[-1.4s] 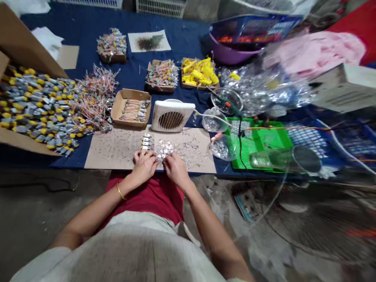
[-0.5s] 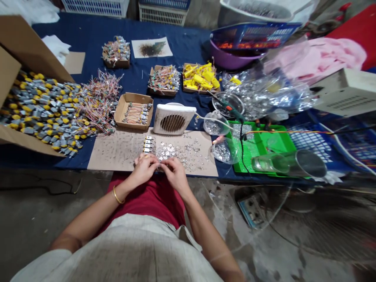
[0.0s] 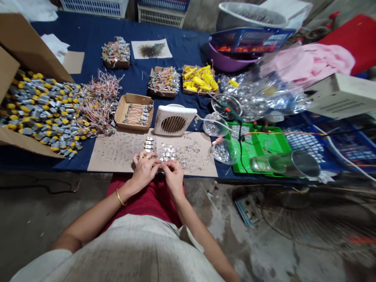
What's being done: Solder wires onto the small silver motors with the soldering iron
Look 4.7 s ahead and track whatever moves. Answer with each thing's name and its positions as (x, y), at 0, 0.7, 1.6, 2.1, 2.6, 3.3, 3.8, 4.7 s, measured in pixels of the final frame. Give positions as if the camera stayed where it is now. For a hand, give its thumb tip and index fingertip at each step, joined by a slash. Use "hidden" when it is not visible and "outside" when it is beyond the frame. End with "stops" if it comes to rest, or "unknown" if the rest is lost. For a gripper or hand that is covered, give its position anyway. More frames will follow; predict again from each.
right hand: (163, 163)/(161, 165) (168, 164)/(166, 165) (162, 163)/(163, 167) (172, 168)/(169, 168) (171, 171)/(167, 171) (168, 161)/(168, 164) (176, 170)/(176, 174) (172, 164)/(170, 166)

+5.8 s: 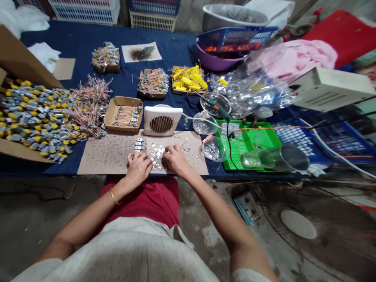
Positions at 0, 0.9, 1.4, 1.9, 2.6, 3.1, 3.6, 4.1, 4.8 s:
left hand: (152, 164)/(152, 164) (163, 161)/(163, 161) (164, 157)/(164, 160) (164, 164)/(165, 165) (161, 162)/(161, 162) (165, 155)/(166, 153) (159, 155)/(159, 156) (156, 154)/(159, 154) (155, 157)/(156, 158)
right hand: (165, 158)/(163, 160) (169, 162)/(168, 163) (171, 163)/(168, 163) (166, 165)/(165, 165) (169, 161)/(167, 161) (170, 152)/(169, 155) (169, 158)/(168, 162) (166, 159)/(164, 161) (157, 158)/(157, 159)

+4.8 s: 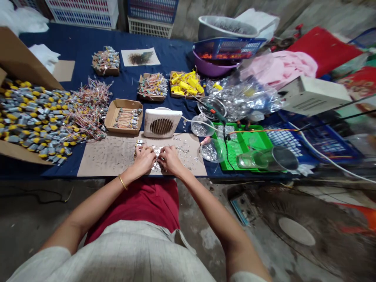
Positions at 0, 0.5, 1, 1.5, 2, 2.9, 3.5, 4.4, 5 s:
small silver disc: hidden (160, 154) (159, 170) hidden hidden hidden hidden hidden hidden
left hand: (156, 158)/(156, 159) (160, 158)/(162, 157) (159, 172)/(155, 177) (157, 158)/(156, 159) (155, 155)/(155, 157) (146, 167)/(147, 168) (152, 160)/(152, 161) (150, 152)/(150, 153) (152, 151)/(152, 152)
right hand: (157, 159)/(158, 161) (160, 154)/(160, 156) (160, 170)/(159, 172) (161, 159)/(160, 162) (160, 157)/(158, 157) (158, 161)/(156, 162) (156, 158)/(155, 162) (158, 153)/(158, 155) (156, 151)/(153, 149)

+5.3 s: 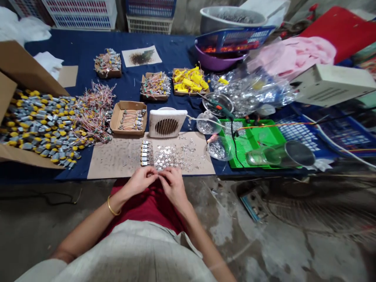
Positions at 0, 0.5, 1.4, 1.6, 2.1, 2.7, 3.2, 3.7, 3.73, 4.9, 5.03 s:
small silver disc: (159, 174) (156, 167) hidden hidden hidden hidden hidden hidden hidden hidden hidden
left hand: (158, 175)/(158, 176) (149, 168)/(151, 168) (157, 156)/(159, 158) (153, 158)/(154, 159) (157, 168)/(157, 170) (156, 167)/(156, 167) (157, 167)/(157, 168) (158, 168)/(159, 168) (159, 169)/(160, 169) (155, 156)/(155, 157) (154, 157)/(155, 158)
right hand: (161, 175)/(157, 173) (158, 166)/(156, 171) (166, 161)/(164, 162) (166, 155)/(165, 158) (173, 157)/(173, 160) (166, 155)/(166, 158) (165, 155)/(164, 158) (178, 165)/(176, 166) (178, 166)/(175, 167) (165, 154)/(164, 157) (169, 155)/(168, 157)

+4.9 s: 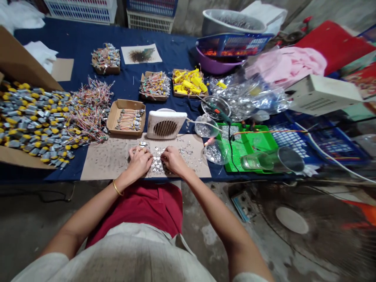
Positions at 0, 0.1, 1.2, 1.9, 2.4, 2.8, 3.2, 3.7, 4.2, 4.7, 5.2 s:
left hand: (152, 158)/(152, 159) (152, 159)/(152, 160) (150, 153)/(150, 154) (152, 147)/(154, 147) (152, 146)/(152, 147) (150, 149)/(151, 151) (149, 150)/(149, 151) (158, 148)/(159, 150) (157, 149)/(156, 152) (146, 152)/(148, 152) (165, 176)/(164, 176)
right hand: (162, 156)/(161, 159) (166, 157)/(166, 159) (162, 155)/(161, 159) (157, 147)/(158, 150) (162, 150)/(161, 151) (163, 145)/(163, 147) (159, 146)/(160, 148) (173, 148)/(171, 149) (165, 156)/(164, 159) (160, 156)/(159, 160) (163, 171)/(163, 172)

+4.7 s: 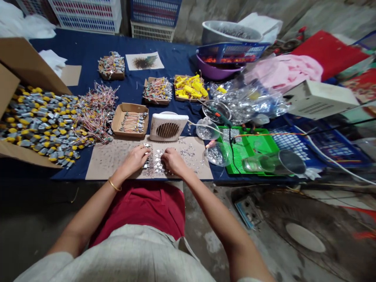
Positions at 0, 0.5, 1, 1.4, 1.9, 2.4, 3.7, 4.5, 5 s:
left hand: (149, 154)/(151, 153) (168, 176)/(166, 176) (165, 176)/(163, 180) (159, 171)/(158, 175) (153, 170)/(152, 175) (157, 173)/(155, 177) (158, 182)/(158, 187) (157, 182)/(158, 185) (157, 179)/(158, 183)
right hand: (162, 157)/(161, 161) (166, 171)/(166, 172) (164, 177)/(164, 176) (167, 165)/(167, 167) (164, 159)/(161, 162) (167, 164)/(164, 164) (163, 182)/(162, 183) (179, 162)/(177, 163) (179, 156)/(177, 159)

